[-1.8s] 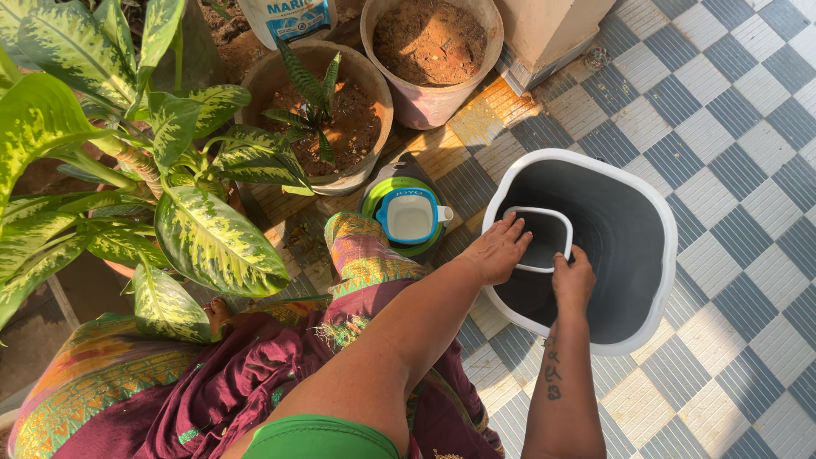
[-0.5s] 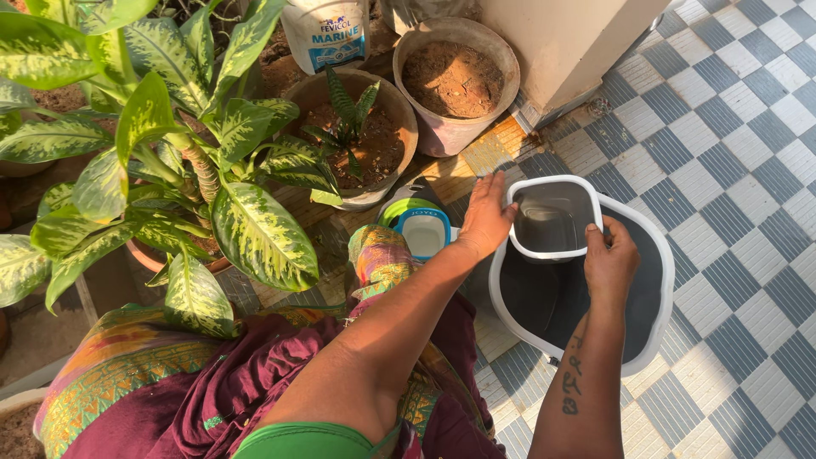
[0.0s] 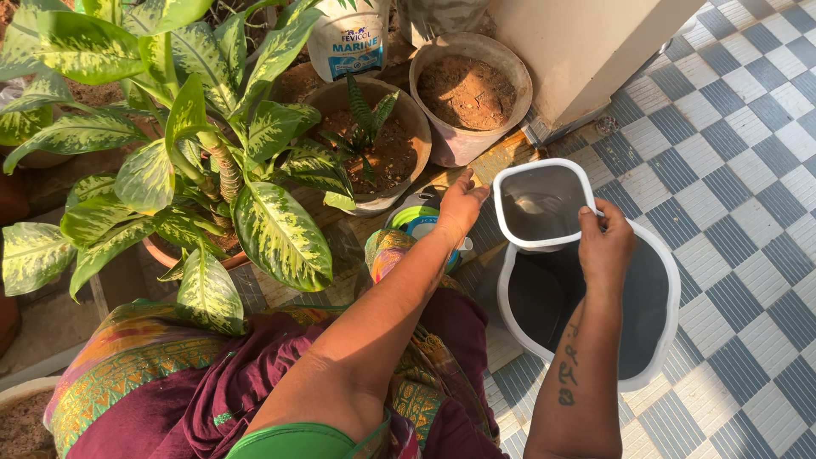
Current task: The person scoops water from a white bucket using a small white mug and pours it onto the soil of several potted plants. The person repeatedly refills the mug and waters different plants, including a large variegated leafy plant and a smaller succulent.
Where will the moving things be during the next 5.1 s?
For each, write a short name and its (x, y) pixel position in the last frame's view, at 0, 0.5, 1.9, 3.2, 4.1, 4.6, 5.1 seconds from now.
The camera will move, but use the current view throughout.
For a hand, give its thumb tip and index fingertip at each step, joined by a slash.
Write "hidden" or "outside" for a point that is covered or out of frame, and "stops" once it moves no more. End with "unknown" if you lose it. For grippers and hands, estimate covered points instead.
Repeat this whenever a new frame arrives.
gray mug with white rim: (544, 205) (483, 162) (446, 83) (440, 74) (446, 79) (438, 82) (436, 82)
left hand: (488, 186)/(469, 168) (446, 145)/(446, 134) (418, 103)/(407, 79) (368, 98)/(397, 87) (366, 105)/(398, 97) stops
right hand: (585, 209)/(591, 202) (519, 152)/(525, 147) (469, 54)/(477, 48) (460, 74)/(479, 57) (470, 77)/(487, 58) (460, 77)/(477, 59) (457, 79)/(473, 60)

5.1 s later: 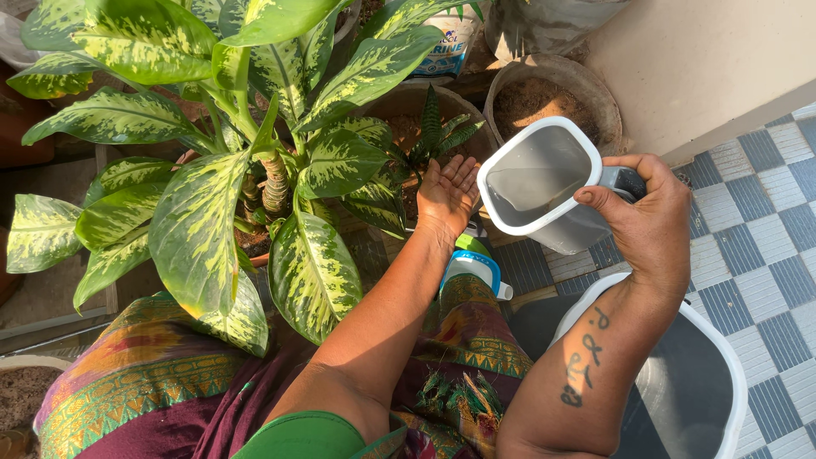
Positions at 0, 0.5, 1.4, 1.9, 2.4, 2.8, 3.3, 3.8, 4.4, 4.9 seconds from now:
gray mug with white rim: (544, 181) (538, 181) (533, 183) (529, 185) (527, 184) (526, 185) (526, 186) (524, 184) stops
right hand: (575, 188)/(599, 168) (570, 188)/(593, 168) (562, 190)/(587, 167) (561, 192)/(585, 168) (558, 192)/(582, 168) (556, 193)/(582, 169) (558, 192)/(581, 169) (557, 191)/(581, 167) stops

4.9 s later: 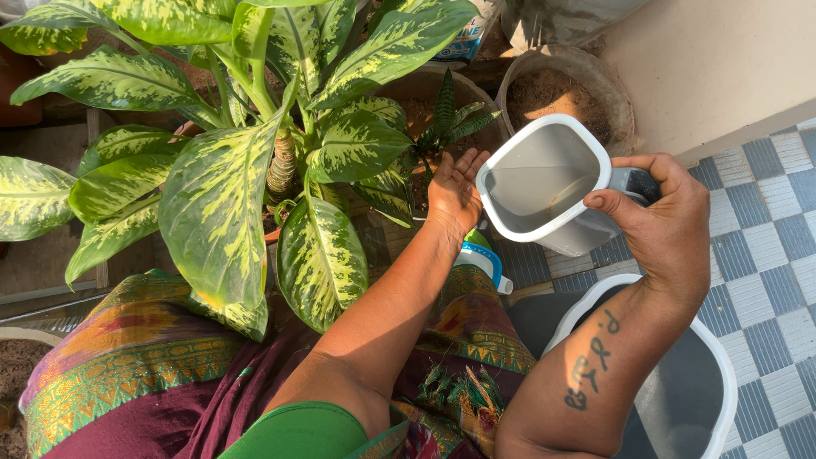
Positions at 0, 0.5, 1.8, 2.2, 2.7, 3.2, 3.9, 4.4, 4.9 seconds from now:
gray mug with white rim: (548, 182) (547, 182) (540, 180) (540, 179) (538, 179) (545, 172) (555, 158) (552, 158) (549, 161)
left hand: (442, 154)/(476, 149) (441, 153)/(475, 148) (443, 149)/(477, 143) (442, 150)/(476, 144) (440, 152)/(475, 146) (447, 140)/(482, 140) (452, 104)/(478, 116) (449, 101)/(475, 114) (446, 110)/(478, 121)
right hand: (583, 192)/(610, 168) (583, 189)/(607, 167) (576, 188)/(600, 162) (574, 187)/(600, 161) (573, 187)/(597, 161) (581, 180)/(610, 154) (587, 161)/(621, 148) (585, 159)/(617, 143) (582, 163)/(613, 145)

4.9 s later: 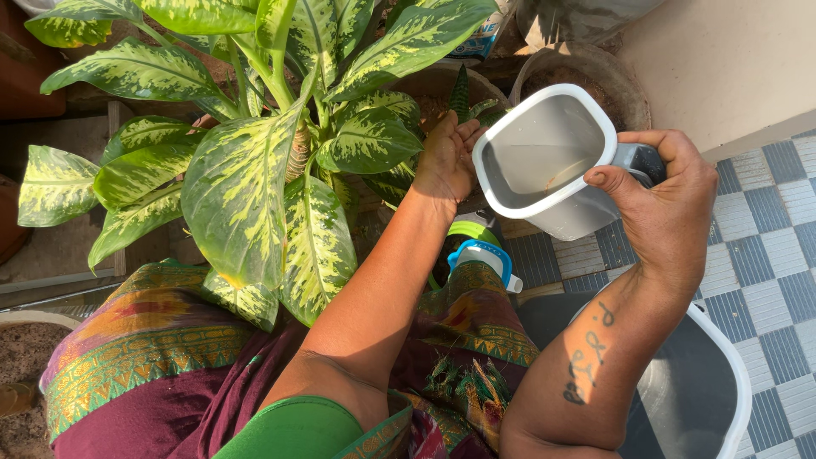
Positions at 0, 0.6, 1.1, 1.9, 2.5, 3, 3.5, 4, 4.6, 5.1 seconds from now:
gray mug with white rim: (551, 159) (544, 159) (542, 160) (540, 160) (535, 160) (548, 158) (560, 191) (538, 307) (405, 411) (320, 399)
left hand: (448, 107)/(481, 118) (443, 116)/(474, 126) (444, 113)/(469, 125) (445, 112)/(456, 125) (446, 119)/(472, 131) (448, 115)/(481, 121) (440, 124)/(472, 123) (415, 139)/(447, 146) (303, 189)/(340, 162) (256, 180)/(297, 183)
right hand: (585, 162)/(617, 143) (578, 163)/(610, 142) (574, 162)/(607, 142) (573, 164)/(605, 143) (568, 167)/(599, 142) (583, 164)/(623, 148) (603, 199)/(664, 177) (595, 322)/(676, 293) (470, 428)/(534, 399) (373, 407)/(430, 374)

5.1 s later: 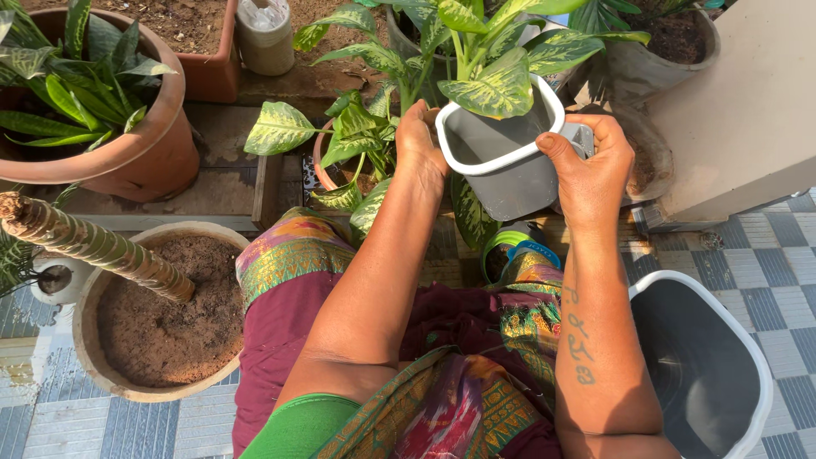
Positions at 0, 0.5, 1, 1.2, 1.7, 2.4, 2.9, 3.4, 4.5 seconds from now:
gray mug with white rim: (504, 145) (458, 131) (432, 106) (431, 89) (438, 66) (437, 91) (437, 93) (426, 92) (430, 98)
left hand: (419, 103)/(443, 107) (384, 99)/(411, 98) (380, 90)/(407, 92) (376, 86)/(402, 85) (382, 88)/(408, 88) (389, 96)/(414, 95) stops
right hand: (537, 134)/(561, 122) (483, 121)/(504, 109) (465, 99)/(481, 75) (468, 80)/(483, 49) (476, 51)/(492, 25) (470, 74)/(491, 52) (468, 79)/(485, 62) (455, 78)/(473, 55) (456, 82)/(476, 63)

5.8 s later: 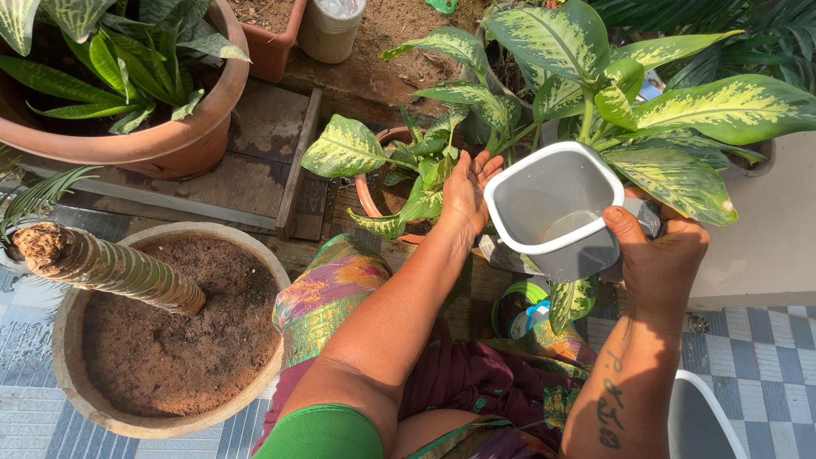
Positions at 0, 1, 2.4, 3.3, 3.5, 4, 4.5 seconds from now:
gray mug with white rim: (557, 209) (551, 212) (551, 213) (552, 211) (552, 212) (550, 210) (522, 203)
left hand: (461, 152)/(488, 152) (462, 153)/(488, 152) (469, 159)/(482, 159) (486, 178)/(482, 169) (486, 182)/(480, 167) (474, 176)/(465, 161) (451, 159)/(450, 152)
right hand: (605, 211)/(626, 193) (591, 212)/(620, 195) (596, 213)/(617, 197) (598, 212)/(618, 193) (597, 212)/(618, 193) (596, 212)/(618, 198) (561, 198)/(578, 185)

